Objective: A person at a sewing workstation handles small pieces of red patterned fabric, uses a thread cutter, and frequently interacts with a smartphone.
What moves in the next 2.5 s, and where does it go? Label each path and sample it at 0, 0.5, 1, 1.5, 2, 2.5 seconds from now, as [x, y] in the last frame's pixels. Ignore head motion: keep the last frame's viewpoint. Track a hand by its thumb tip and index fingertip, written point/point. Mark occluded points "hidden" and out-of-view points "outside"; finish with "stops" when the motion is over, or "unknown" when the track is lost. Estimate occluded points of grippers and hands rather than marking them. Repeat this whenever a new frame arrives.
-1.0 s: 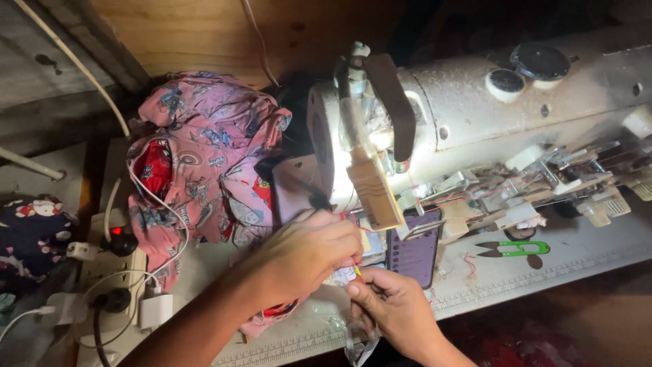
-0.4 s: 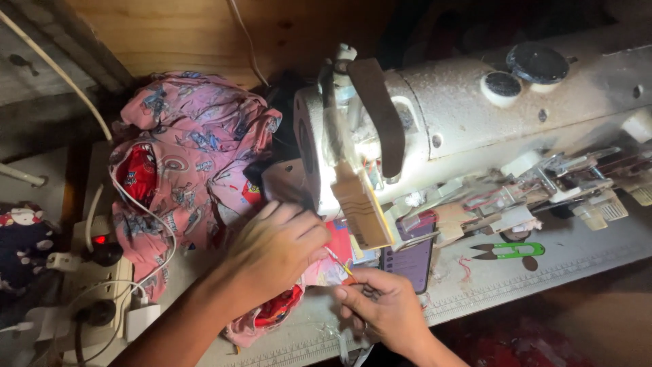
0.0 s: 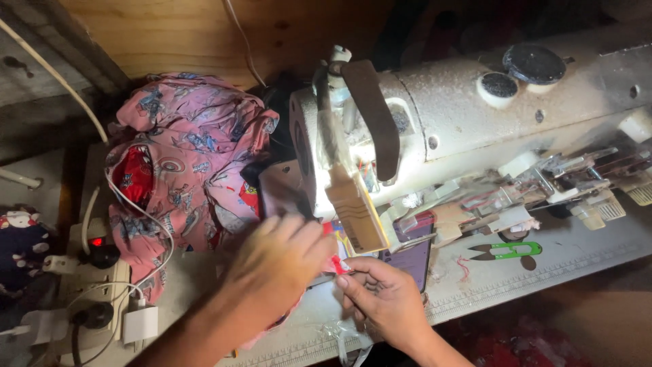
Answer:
red and pink patterned fabric piece: [318, 267] [315, 248] [323, 244] [307, 243] [300, 288] [296, 281]
left hand: [326, 252]/[320, 256] [345, 280]/[332, 302] [339, 269]/[332, 270] [309, 249]/[322, 242] [320, 211]/[316, 215] [324, 206]/[320, 204]
right hand: [340, 282]/[338, 271] [348, 286]/[341, 272] [352, 277]/[343, 252] [412, 295]/[410, 259] unknown

